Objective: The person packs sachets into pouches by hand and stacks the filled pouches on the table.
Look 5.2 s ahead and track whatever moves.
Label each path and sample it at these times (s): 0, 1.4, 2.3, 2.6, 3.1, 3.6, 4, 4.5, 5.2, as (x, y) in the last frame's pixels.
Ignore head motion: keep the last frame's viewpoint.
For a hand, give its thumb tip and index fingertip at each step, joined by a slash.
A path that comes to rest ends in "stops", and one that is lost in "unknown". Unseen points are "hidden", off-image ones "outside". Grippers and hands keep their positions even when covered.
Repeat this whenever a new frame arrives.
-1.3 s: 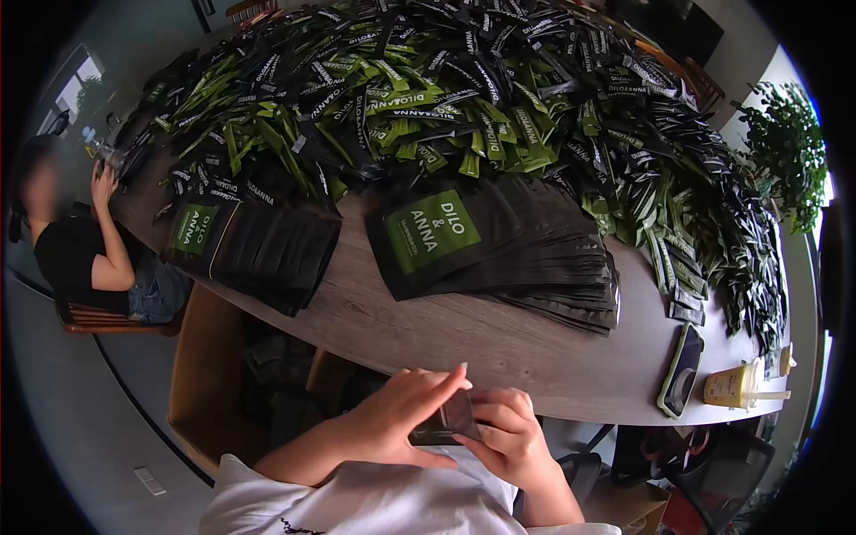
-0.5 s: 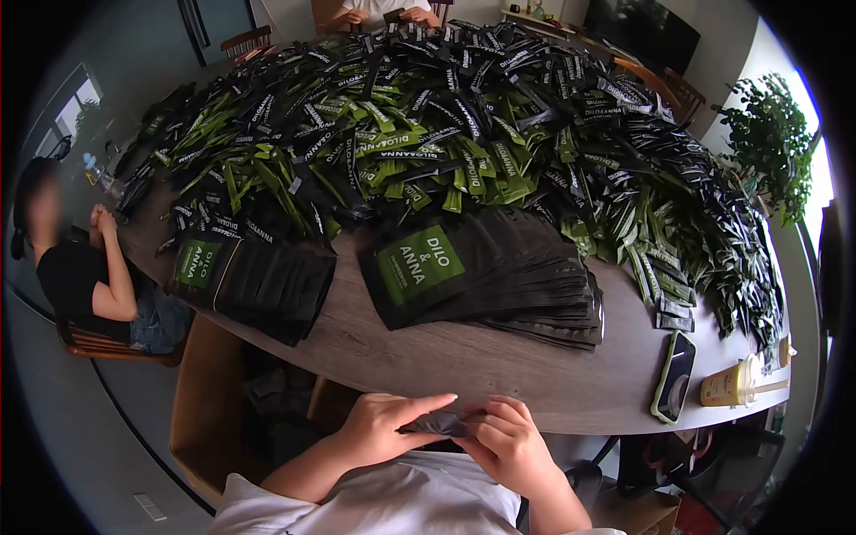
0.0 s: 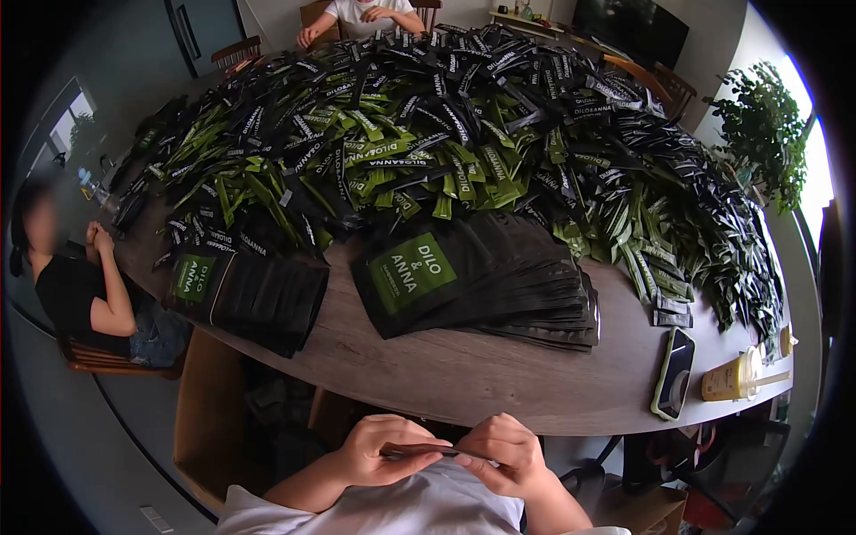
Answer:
black pouch with green label: (421, 272) (421, 272) (404, 289) (447, 378) (439, 439) (424, 452) (420, 452) (429, 441) (453, 466)
bunch of green and black sachets: hidden hidden (605, 423) (580, 416) (466, 457) (446, 464) (448, 461) (524, 467) (514, 428)
left hand: (438, 456)/(444, 444) (402, 345)/(408, 311) (395, 332)/(397, 304) (450, 435)/(454, 415) (478, 462)/(471, 405) (438, 477)/(459, 436) (426, 478)/(442, 421) (458, 476)/(439, 413) (467, 493)/(455, 404)
right hand: (462, 459)/(464, 449) (591, 185)/(590, 177) (596, 412)/(590, 402) (564, 407)/(557, 418) (454, 472)/(461, 447) (435, 467)/(434, 445) (435, 474)/(444, 456) (510, 465)/(499, 448) (530, 417)/(512, 406)

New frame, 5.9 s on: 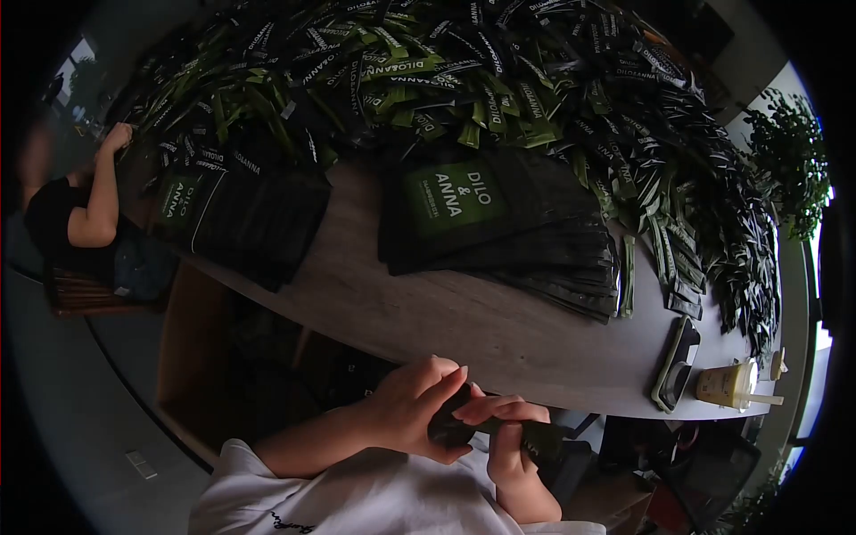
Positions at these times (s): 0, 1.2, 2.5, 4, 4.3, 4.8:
black pouch with green label: (451, 420) (457, 420) (307, 409) hidden hidden hidden
black pouch with green label: (468, 197) (468, 197) (468, 197) (474, 204) (450, 236) (451, 355)
bunch of green and black sachets: hidden hidden hidden (598, 394) (595, 392) (560, 395)
left hand: (463, 448)/(464, 359) (453, 456)/(494, 404) (326, 422)/(341, 399) (471, 257)/(468, 212) (429, 282)/(432, 260) (451, 444)/(470, 393)
right hand: (516, 427)/(502, 411) (443, 444)/(450, 435) (439, 385)/(450, 355) (601, 379)/(596, 373) (600, 378)/(586, 373) (519, 387)/(545, 374)

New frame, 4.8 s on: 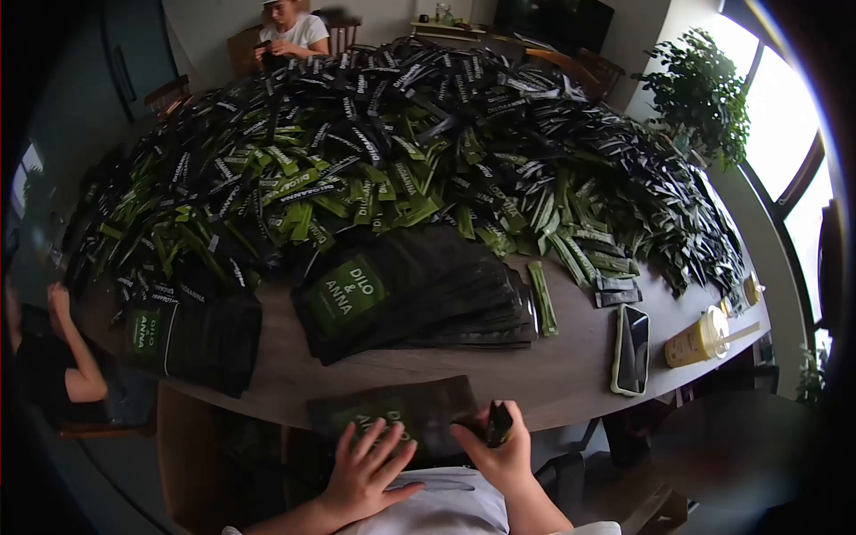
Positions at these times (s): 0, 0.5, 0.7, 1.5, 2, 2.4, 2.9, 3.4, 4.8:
black pouch with green label: (395, 417) (397, 465) (382, 464) (389, 466) (399, 471) (395, 464) (381, 446) (388, 460) hidden
bunch of green and black sachets: (496, 424) (427, 476) (421, 473) (441, 457) (436, 452) hidden hidden hidden hidden
left hand: (420, 491)/(412, 444) (407, 492)/(398, 432) (390, 484)/(384, 429) (414, 490)/(363, 431) (418, 494)/(370, 429) (416, 487)/(386, 417) (389, 463)/(372, 398) (397, 458)/(394, 450) (373, 338)/(361, 301)
right hand: (454, 428)/(476, 410) (405, 477)/(411, 462) (406, 489)/(410, 471) (430, 454)/(416, 442) (423, 451)/(405, 427) (402, 488)/(404, 469) (414, 459)/(415, 444) (411, 458)/(419, 449) (596, 288)/(594, 282)

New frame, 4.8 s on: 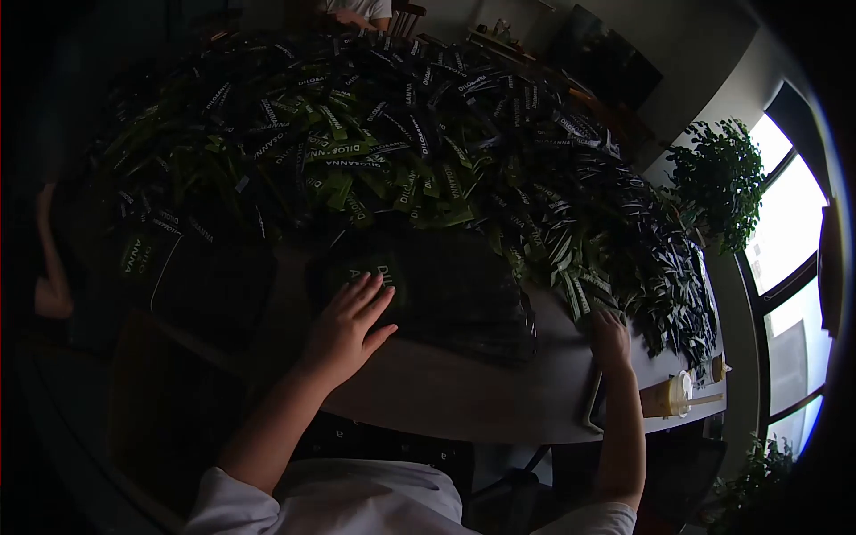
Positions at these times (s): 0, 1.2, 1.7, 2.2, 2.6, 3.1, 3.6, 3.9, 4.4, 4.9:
black pouch with green label: (385, 281) (376, 410) (381, 428) (393, 451) (405, 457) (403, 451) (399, 439) (395, 450) (217, 421) hidden
bunch of green and black sachets: (605, 318) (459, 432) (424, 463) (443, 454) (501, 451) (438, 451) hidden hidden hidden hidden
left hand: (392, 325)/(390, 286) (404, 452)/(422, 410) (407, 451)/(411, 407) (397, 470)/(425, 421) (410, 473)/(419, 409) (405, 474)/(411, 399) (399, 450)/(417, 392) (408, 439)/(405, 430) (225, 449)/(227, 422) (337, 383)/(342, 344)
right hand: (591, 329)/(590, 323) (424, 433)/(437, 418) (401, 448)/(401, 435) (401, 460)/(418, 451) (526, 446)/(511, 440) (419, 459)/(433, 434) (419, 459)/(418, 447) (426, 443)/(438, 432) (571, 288)/(576, 276) (521, 234)/(532, 241)

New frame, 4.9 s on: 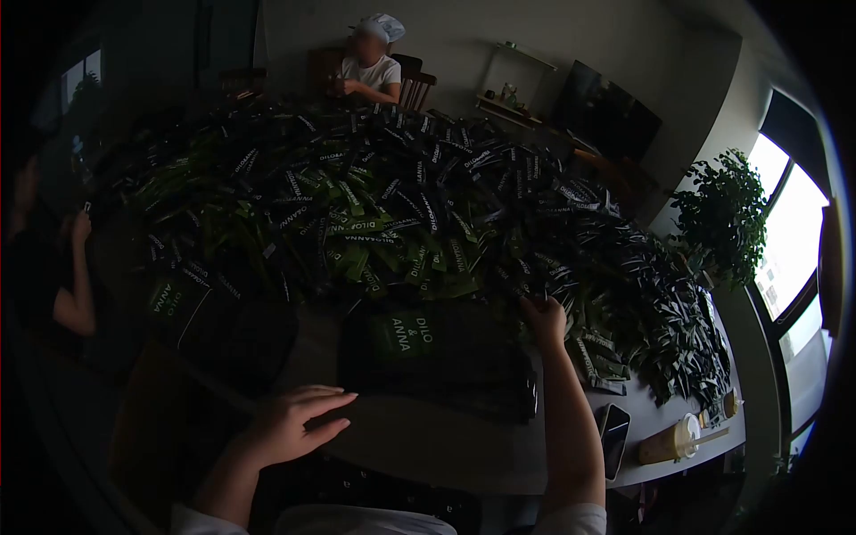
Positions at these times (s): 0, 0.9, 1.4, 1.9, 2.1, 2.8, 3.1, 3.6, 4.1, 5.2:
black pouch with green label: (417, 334) (422, 372) (411, 458) (429, 496) (423, 506) (404, 513) (419, 492) (407, 500) (411, 502) (400, 489)
bunch of green and black sachets: (538, 300) (559, 472) (484, 476) (449, 500) (444, 506) (447, 490) (444, 480) (463, 507) hidden hidden
left hand: (348, 429)/(355, 396) (406, 405)/(415, 390) (417, 497)/(427, 457) (421, 511)/(448, 493) (416, 525)/(433, 486) (405, 526)/(433, 475) (404, 518)/(436, 494) (412, 517)/(407, 458) (409, 524)/(418, 455) (414, 482)/(414, 474)
right hand: (523, 301)/(533, 306) (539, 445)/(555, 439) (471, 450)/(490, 435) (454, 451)/(466, 432) (449, 454)/(458, 435) (426, 508)/(417, 489) (422, 489)/(431, 485) (465, 517)/(446, 499) (414, 513)/(424, 490) (425, 484)/(433, 480)

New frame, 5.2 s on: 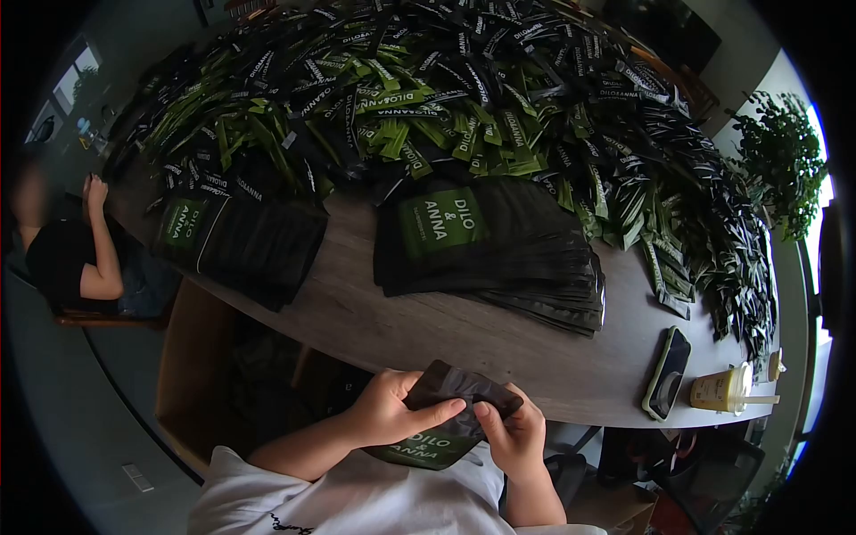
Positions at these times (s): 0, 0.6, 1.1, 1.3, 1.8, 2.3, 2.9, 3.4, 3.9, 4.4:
black pouch with green label: (441, 417) (277, 387) hidden hidden hidden hidden hidden hidden hidden hidden
black pouch with green label: (456, 219) (456, 219) (456, 219) (456, 219) (447, 239) (431, 322) (424, 381) (435, 400) (433, 424) (448, 441)
bunch of green and black sachets: hidden hidden hidden (679, 302) (644, 394) (599, 407) (523, 416) (484, 431) (479, 442) (485, 422)
left hand: (458, 410)/(459, 399) (282, 399)/(287, 383) (369, 327)/(380, 292) (471, 271)/(480, 221) (460, 273)/(461, 251) (423, 370)/(426, 356) (456, 444)/(471, 396) (456, 439)/(477, 418) (434, 445)/(463, 377) (445, 457)/(476, 396)
right hand: (472, 409)/(481, 404) (636, 285)/(635, 271) (692, 256)/(695, 262) (674, 315)/(673, 296) (640, 373)/(635, 373) (598, 392)/(589, 392) (479, 412)/(495, 394) (454, 419)/(464, 409) (434, 449)/(451, 432) (452, 440)/(453, 431)

